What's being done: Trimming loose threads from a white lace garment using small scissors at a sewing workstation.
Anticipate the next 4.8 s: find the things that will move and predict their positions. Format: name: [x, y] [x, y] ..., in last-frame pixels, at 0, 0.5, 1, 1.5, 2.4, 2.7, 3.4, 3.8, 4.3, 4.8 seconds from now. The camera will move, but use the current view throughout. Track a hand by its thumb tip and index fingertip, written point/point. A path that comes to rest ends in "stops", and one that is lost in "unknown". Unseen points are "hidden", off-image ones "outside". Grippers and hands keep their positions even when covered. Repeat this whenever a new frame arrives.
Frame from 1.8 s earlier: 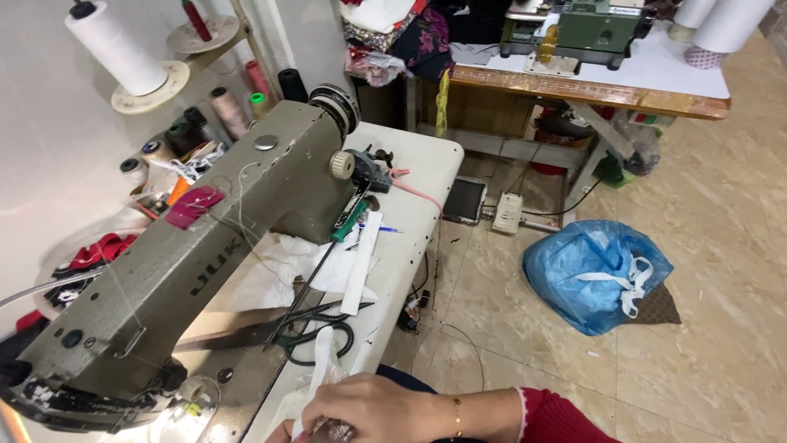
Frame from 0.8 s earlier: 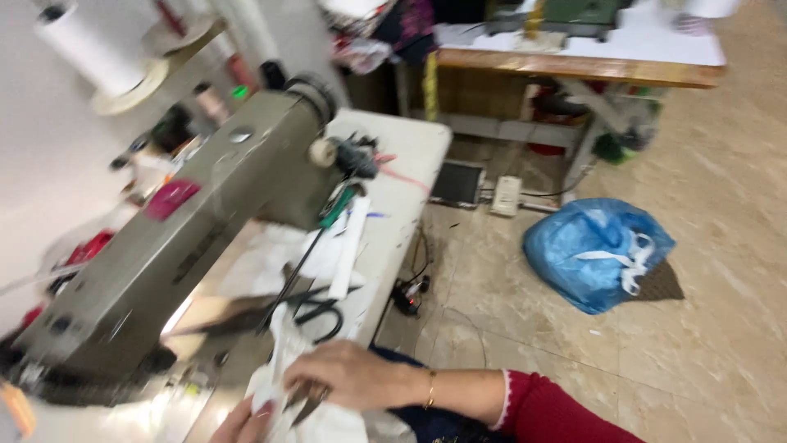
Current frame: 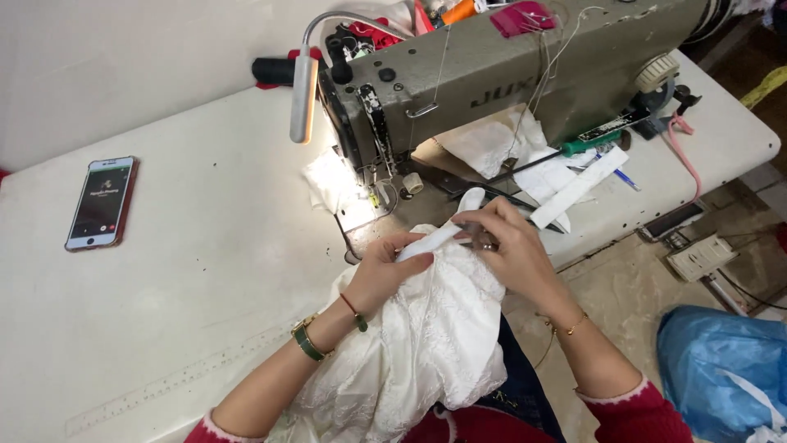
small metal thread snips: [477, 240] [500, 228] [483, 262] [461, 249] [455, 240] [455, 237] [450, 232] [444, 229] stops
left hand: [433, 257]/[431, 240] [424, 262]/[427, 264] [420, 270]/[421, 257] [421, 263]/[414, 249] [425, 253]/[420, 238] [422, 256]/[418, 240] [421, 250]/[422, 240] [416, 248]/[416, 239] [409, 247]/[406, 231] [407, 246]/[406, 233]
right hand: [477, 241]/[455, 216] [477, 216]/[478, 212] [473, 249]/[439, 231] [442, 257]/[432, 235] [437, 249]/[431, 227] [432, 251]/[430, 236] [426, 247]/[426, 234] [421, 241]/[424, 236] [414, 236]/[422, 234] [415, 235]/[418, 231]

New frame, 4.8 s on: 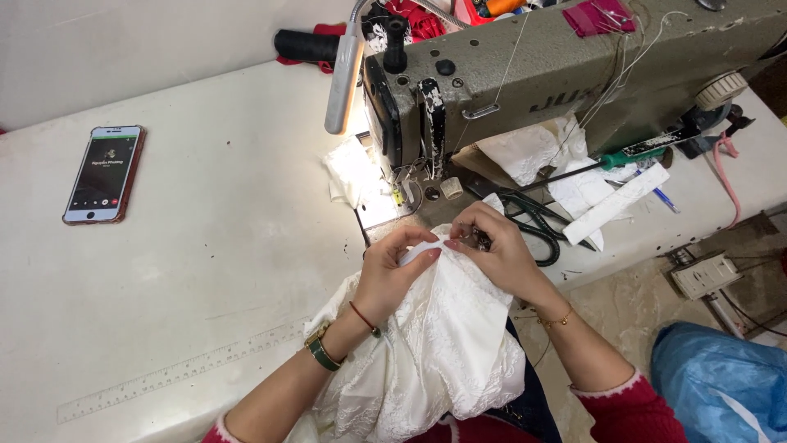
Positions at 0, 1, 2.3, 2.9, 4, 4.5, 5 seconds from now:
white lace garment: [430, 345] [430, 344] [423, 341] [458, 343] [423, 342] [427, 344] [424, 334]
small metal thread snips: [476, 239] [482, 240] [506, 245] [611, 313] [461, 248] [459, 248] [479, 238]
left hand: [438, 251]/[437, 237] [442, 252]/[438, 239] [401, 278]/[404, 273] [466, 373]/[463, 373] [423, 251]/[421, 241] stops
right hand: [447, 240]/[450, 236] [449, 238]/[447, 223] [482, 240]/[478, 236] [574, 320]/[568, 291] [444, 257]/[438, 231] [440, 257]/[436, 236] [454, 235]/[447, 217]

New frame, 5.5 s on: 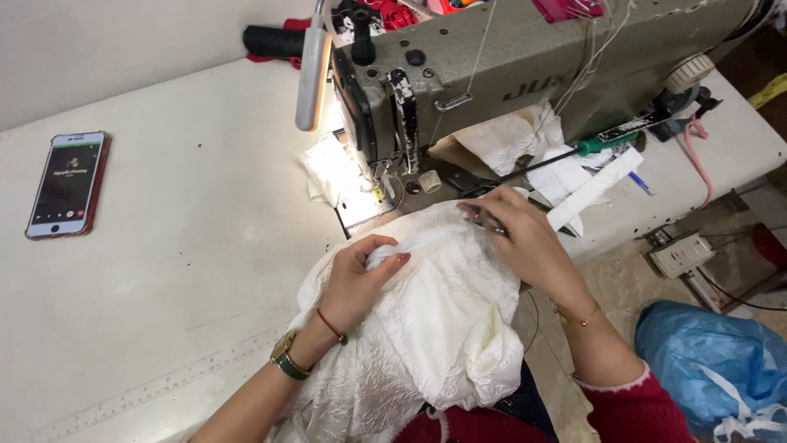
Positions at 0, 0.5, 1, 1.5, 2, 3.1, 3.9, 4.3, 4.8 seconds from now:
white lace garment: [412, 320] [416, 319] [414, 320] [413, 321] [413, 323] [409, 334] [411, 331] [411, 333] [407, 340]
small metal thread snips: [486, 220] [504, 226] [510, 229] [513, 232] [505, 238] [502, 230] [499, 232] [507, 241] [435, 253]
left hand: [404, 262]/[398, 250] [402, 264]/[398, 254] [405, 262]/[400, 255] [404, 259]/[398, 252] [406, 260]/[399, 253] [403, 246]/[404, 241] [407, 257]/[402, 248] stops
right hand: [487, 227]/[466, 206] [476, 237]/[475, 233] [480, 233]/[478, 231] [481, 238]/[475, 218] [491, 247]/[481, 224] [474, 233]/[480, 222] [467, 232]/[473, 224] [479, 237]/[474, 206] [432, 258]/[414, 238]

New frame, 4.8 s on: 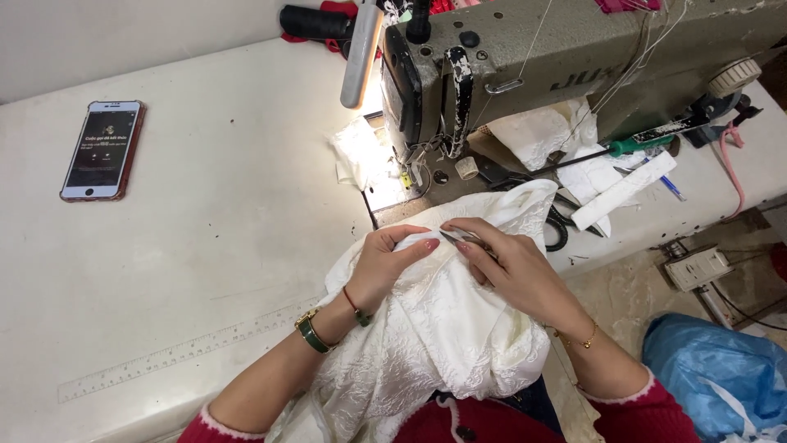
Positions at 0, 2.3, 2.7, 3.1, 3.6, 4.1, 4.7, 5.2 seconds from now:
white lace garment: [433, 326] [559, 277] [505, 275] [490, 315] [483, 314] stops
small metal thread snips: [467, 242] hidden [580, 330] [560, 288] [541, 288] [561, 269] [531, 305] [533, 306]
right hand: [464, 247]/[446, 226] [582, 356]/[541, 332] [548, 331]/[547, 309] [539, 298]/[551, 266] [525, 295]/[527, 276] [572, 279]/[545, 256] [535, 307]/[509, 283] [533, 309]/[509, 285]

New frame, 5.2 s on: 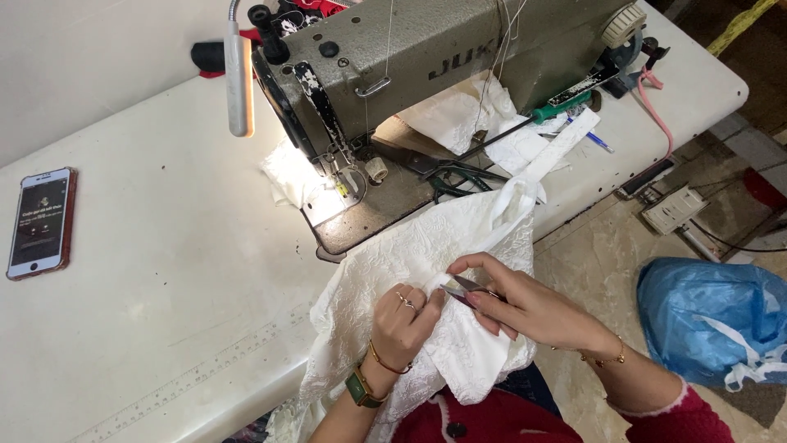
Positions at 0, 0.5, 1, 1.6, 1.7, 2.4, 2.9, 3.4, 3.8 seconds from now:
left hand: [436, 289]/[438, 292] [444, 288]/[442, 297] [446, 291]/[442, 298] [442, 292]/[441, 296] [443, 293]/[441, 297] [443, 292]/[437, 305] [443, 291]/[438, 306] [444, 292]/[437, 313] [445, 293]/[440, 318]
right hand: [471, 295]/[448, 275] [469, 292]/[446, 276] [470, 291]/[446, 273] [473, 292]/[445, 275] [473, 293]/[445, 274] [472, 293]/[445, 272] [471, 294]/[443, 272] [472, 289]/[447, 272] [450, 297]/[443, 280]

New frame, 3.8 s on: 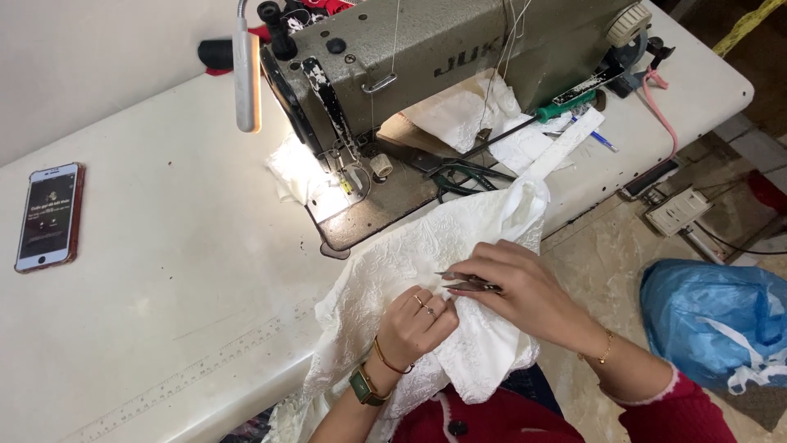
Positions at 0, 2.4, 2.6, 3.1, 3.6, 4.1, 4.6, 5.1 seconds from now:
white lace garment: [437, 308] [447, 269] [429, 287] [431, 312] [442, 318] [445, 319] [427, 316] [430, 313]
small metal thread snips: [470, 282] [492, 326] [477, 308] [483, 314] [486, 311] [502, 303] [492, 286] [515, 281]
left hand: [449, 290]/[444, 315] [443, 314]/[433, 327] [449, 311]/[440, 327] [463, 305]/[459, 320] [470, 302]/[471, 311] [466, 295]/[464, 307] [436, 284]/[434, 293] [464, 285]/[457, 289]
right hand: [455, 295]/[447, 277] [494, 313]/[485, 302] [490, 336]/[489, 293] [482, 324]/[507, 323] [490, 318]/[498, 312] [502, 297]/[486, 293] [476, 295]/[456, 280] [479, 298]/[477, 282]

